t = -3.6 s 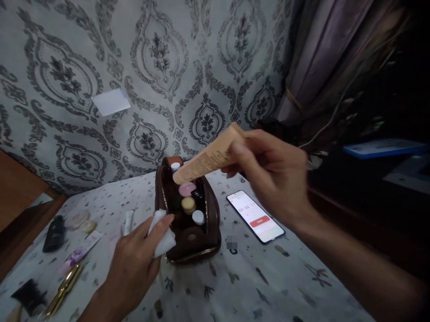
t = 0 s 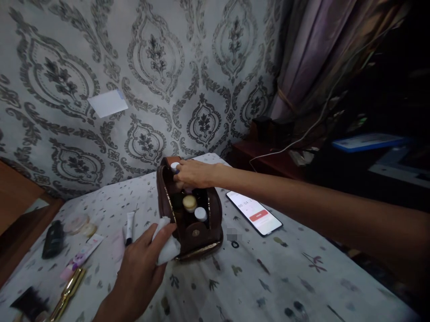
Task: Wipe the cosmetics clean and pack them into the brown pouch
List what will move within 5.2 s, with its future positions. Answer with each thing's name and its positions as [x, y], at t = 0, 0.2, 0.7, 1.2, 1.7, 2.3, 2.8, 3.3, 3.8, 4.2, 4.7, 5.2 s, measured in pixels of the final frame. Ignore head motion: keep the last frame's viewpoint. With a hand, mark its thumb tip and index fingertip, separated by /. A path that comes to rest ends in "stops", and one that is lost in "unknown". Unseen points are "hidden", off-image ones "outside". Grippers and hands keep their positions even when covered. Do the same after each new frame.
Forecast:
beige cosmetic tube: hidden [179, 184] [177, 179] [177, 180] [175, 179] [172, 161] [166, 179] [181, 181] [194, 162] [195, 158] [180, 178] [179, 184]
white wipe: [167, 241] [166, 240] [166, 241] [166, 239] [166, 238] [140, 218] [150, 185] [139, 178] [146, 195] [150, 204] [152, 204] [154, 203]
left hand: [155, 251]/[172, 225] [155, 251]/[174, 226] [154, 252]/[174, 226] [157, 247]/[175, 224] [157, 248]/[175, 225] [148, 215]/[153, 197] [165, 169]/[157, 168] [147, 159]/[143, 165] [154, 188]/[157, 186] [157, 198]/[160, 196] [160, 197]/[162, 195] [163, 196]/[164, 195]

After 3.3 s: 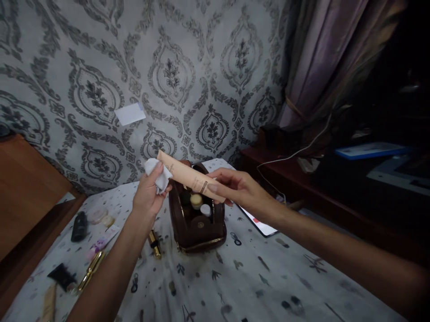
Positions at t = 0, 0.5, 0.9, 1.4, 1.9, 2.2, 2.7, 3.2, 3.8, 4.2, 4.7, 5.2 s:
beige cosmetic tube: [190, 177] [202, 163] [202, 160] [189, 178] [188, 184] stops
white wipe: [157, 174] [161, 190] [164, 197] [165, 197] [167, 196] [167, 196] [166, 197] [167, 197] [167, 196] [162, 201] [140, 244] [129, 272]
left hand: [164, 159]/[160, 164] [168, 183]/[170, 183] [170, 192]/[172, 191] [173, 191]/[174, 191] [174, 191]/[175, 191] [175, 191]/[176, 191] [174, 191]/[175, 192] [175, 191]/[175, 192] [174, 191]/[176, 192] [169, 195]/[171, 195] [149, 240]/[151, 233] [126, 279]/[135, 263]
right hand: [206, 185]/[203, 183] [211, 165]/[213, 154] [209, 160]/[204, 154] [194, 177]/[186, 180] [193, 178]/[182, 178] [194, 181]/[187, 180] [196, 180]/[188, 177] [197, 187]/[191, 183] [195, 186]/[187, 180] [198, 173]/[193, 173] outside outside

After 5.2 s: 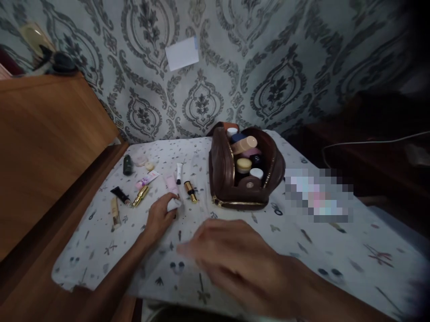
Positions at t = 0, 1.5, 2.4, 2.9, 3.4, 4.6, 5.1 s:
pink cosmetic tube: [171, 185] hidden [175, 220] [177, 217] [192, 199] [250, 218] [257, 217]
white wipe: [174, 205] [177, 212] [159, 198] [166, 208] [187, 221] hidden hidden
left hand: [173, 208]/[178, 200] [179, 209]/[178, 189] [154, 185]/[165, 186] [159, 191]/[179, 194] [187, 229]/[183, 205] unknown

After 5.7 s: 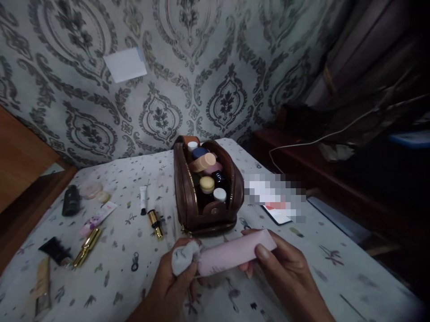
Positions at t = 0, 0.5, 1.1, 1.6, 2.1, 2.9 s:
pink cosmetic tube: [233, 254] [296, 219] [205, 181] [199, 180] [203, 183] [204, 182]
white wipe: [184, 257] [189, 272] [186, 277] stops
left hand: [195, 257]/[199, 247] [199, 277]/[204, 271] [196, 281]/[203, 274] [196, 284]/[200, 272] [196, 283]/[202, 273] [196, 288]/[204, 277]
right hand: [254, 242]/[238, 234] [337, 216]/[311, 221] [206, 174]/[209, 178] [203, 176]/[197, 174] [208, 168]/[203, 169] [214, 168]/[205, 170]

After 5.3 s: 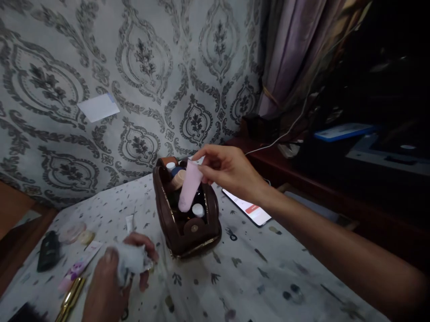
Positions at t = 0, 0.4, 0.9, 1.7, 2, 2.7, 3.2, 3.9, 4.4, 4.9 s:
beige cosmetic tube: [178, 180] [183, 177] hidden hidden hidden hidden hidden hidden hidden [190, 174]
pink cosmetic tube: [190, 186] [202, 180] [204, 173] [201, 173] [200, 171] [177, 169] [173, 176] [175, 181] stops
white wipe: [130, 259] [175, 171] [188, 170] [173, 172] [171, 169] [165, 159] [165, 158] [165, 159] [166, 147] [167, 136]
left hand: [127, 240]/[151, 251] [181, 176]/[190, 164] [191, 177]/[194, 166] [175, 175]/[179, 168] [173, 172]/[177, 167] [167, 164]/[164, 161] stops
right hand: [200, 169]/[192, 166] [211, 161]/[211, 159] [214, 156]/[214, 151] [211, 157]/[211, 152] [210, 155]/[209, 151] [185, 159]/[179, 157] [181, 169]/[174, 169] [184, 176]/[182, 180] [171, 174]/[164, 163] [190, 178]/[185, 160]

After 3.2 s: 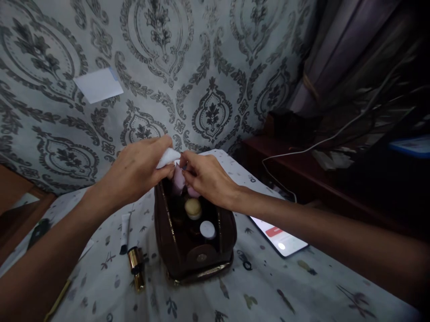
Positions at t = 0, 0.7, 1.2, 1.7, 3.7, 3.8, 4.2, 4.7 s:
white wipe: [169, 157] [169, 160] [172, 143] [175, 128] hidden [180, 145] [186, 150] [186, 152]
right hand: [189, 173]/[179, 172] [191, 182]/[189, 186] [175, 185]/[166, 167] [203, 196]/[196, 165] [192, 204]/[191, 176] [195, 202]/[192, 178] [201, 200]/[194, 188] [200, 203]/[193, 192]

